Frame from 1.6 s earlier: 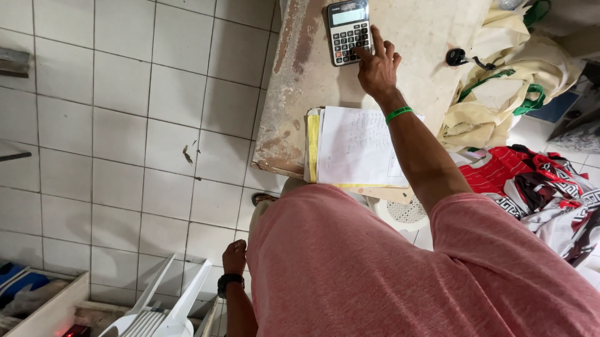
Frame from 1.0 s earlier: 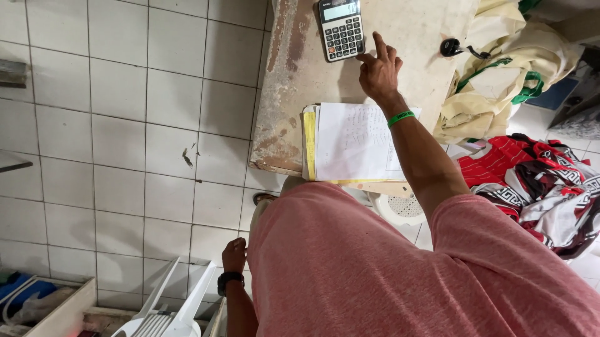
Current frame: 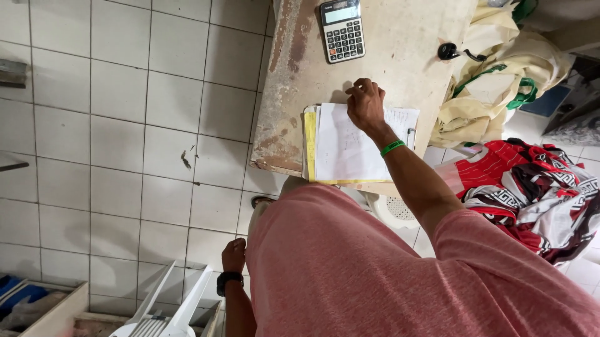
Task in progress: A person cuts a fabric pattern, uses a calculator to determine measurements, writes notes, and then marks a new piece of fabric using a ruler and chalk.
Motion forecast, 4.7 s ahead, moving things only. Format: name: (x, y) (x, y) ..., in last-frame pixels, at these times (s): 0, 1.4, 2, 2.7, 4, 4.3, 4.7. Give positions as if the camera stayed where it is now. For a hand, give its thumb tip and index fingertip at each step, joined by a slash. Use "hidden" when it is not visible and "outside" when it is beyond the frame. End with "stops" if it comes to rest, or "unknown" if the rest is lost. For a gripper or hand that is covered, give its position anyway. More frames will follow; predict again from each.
left hand: (245, 236)/(240, 236) (245, 242)/(248, 239) (206, 241)/(211, 232) (423, 291)/(419, 282) outside outside outside
right hand: (353, 96)/(349, 94) (359, 58)/(349, 47) (356, 223)/(354, 208) outside outside outside outside

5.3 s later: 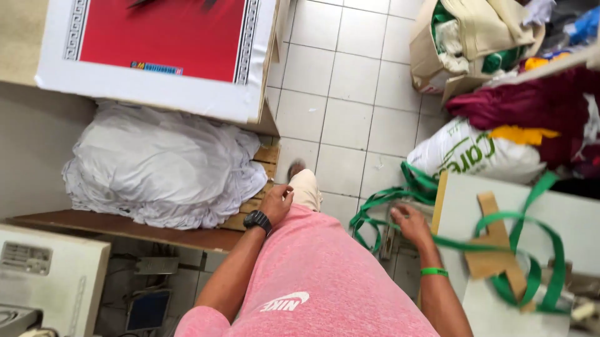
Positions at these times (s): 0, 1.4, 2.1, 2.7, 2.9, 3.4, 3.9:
white fabric edge strip: hidden outside outside (274, 2) (271, 37) (273, 24) (286, 59)
left hand: (292, 192)/(292, 188) outside outside (270, 8)/(264, 17) (259, 36)/(261, 56) (270, 4)/(267, 26) (278, 44)/(281, 44)
right hand: (389, 209)/(395, 205) outside outside outside outside outside outside

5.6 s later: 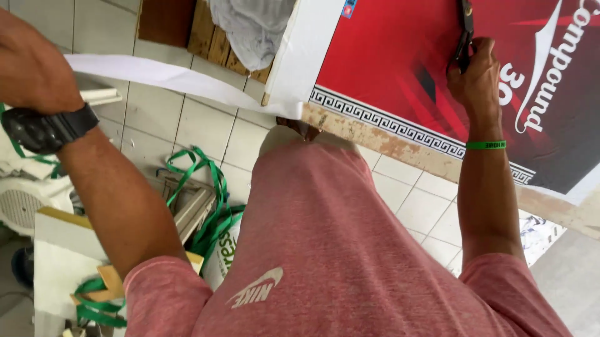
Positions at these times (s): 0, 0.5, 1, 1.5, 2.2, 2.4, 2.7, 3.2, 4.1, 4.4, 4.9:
black-handled tailor's scissors: (466, 37) (356, 105) (288, 150) (298, 127) (309, 98) (310, 95) (312, 78) (317, 64) (333, 29) (340, 15) outside
white fabric edge strip: (169, 77) (290, 43) (298, 61) (300, 62) (302, 57) (303, 55) (305, 46) (311, 38) (303, 34) stops
left hand: (13, 15)/(22, 36) (280, 36)/(273, 34) (298, 78)/(304, 49) (297, 82)/(307, 47) (297, 83)/(308, 42) (297, 85)/(305, 43) (296, 83)/(305, 43) (298, 82)/(306, 44) (322, 13)/outside stops
right hand: (459, 63)/(472, 46) (344, 130)/(359, 119) (270, 165)/(280, 165) (280, 140)/(286, 149) (291, 111)/(300, 124) (292, 105)/(302, 121) (297, 84)/(306, 101) (305, 59)/(307, 82) (320, 20)/(329, 47) outside/(335, 24) outside

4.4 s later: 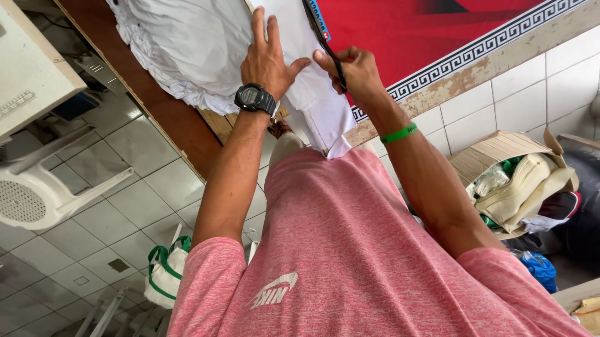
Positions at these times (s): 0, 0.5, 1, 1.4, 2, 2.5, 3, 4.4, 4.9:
black-handled tailor's scissors: (330, 51) (317, 26) outside outside outside outside (422, 29) outside outside
white fabric edge strip: (314, 89) (316, 86) (303, 68) (308, 64) (303, 51) (300, 42) (329, 111) hidden hidden
left hand: (312, 57)/(274, 18) (309, 56)/(275, 20) (290, 10)/outside (291, 11)/outside (295, 9)/outside (296, 11)/outside (325, 131)/(329, 119) unknown
right hand: (317, 56)/(337, 65) (300, 30)/(326, 38) outside/(313, 12) outside outside outside (407, 57)/(409, 71) outside outside

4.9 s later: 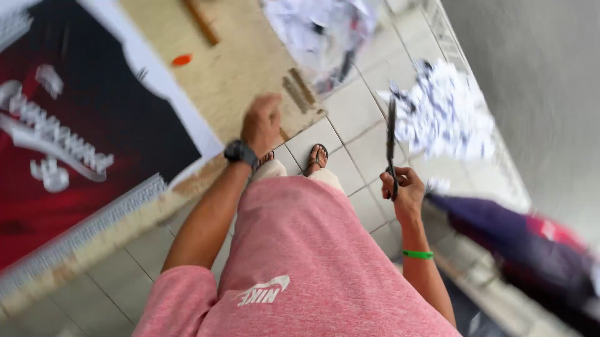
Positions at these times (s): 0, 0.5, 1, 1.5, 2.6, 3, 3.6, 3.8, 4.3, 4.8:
black-handled tailor's scissors: (391, 154) (253, 91) (244, 80) (256, 90) stops
red and black printed jersey fabric panel: (66, 140) (66, 140) (66, 140) (20, 223) outside outside (13, 174) (23, 168) (26, 163) (71, 160)
left hand: (279, 106)/(281, 96) (174, 214)/(168, 210) (93, 264)/(87, 258) (51, 303)/(40, 299) (11, 327)/(12, 324) outside outside outside outside outside
right hand: (382, 173)/(390, 172) (267, 120)/(271, 103) (255, 115)/(246, 108) (226, 150)/(219, 154) (235, 170)/(234, 165) (317, 127)/(314, 126) (167, 39)/(178, 39) (186, 38)/(195, 38) (179, 33)/(184, 32) (226, 30)/(233, 33)

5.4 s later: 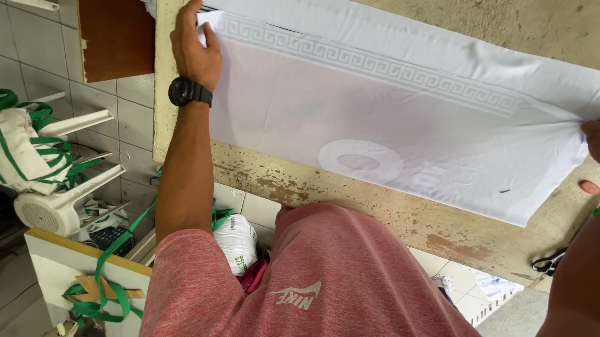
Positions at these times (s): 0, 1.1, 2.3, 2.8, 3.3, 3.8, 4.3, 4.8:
orange tailor's chalk: (589, 187) (589, 187) (589, 187) (589, 187) (589, 187) (596, 181) (590, 176) outside
left hand: (204, 24)/(201, 1) (293, 77)/(298, 66) (489, 242)/(503, 211) (520, 214)/(525, 181) (515, 211)/(556, 170) (534, 211)/(580, 168) (532, 208)/(580, 166) (534, 210)/(580, 160)
right hand: (578, 119)/(580, 122) (531, 220)/(543, 220) outside (519, 265)/(520, 261) outside outside (597, 184)/outside outside

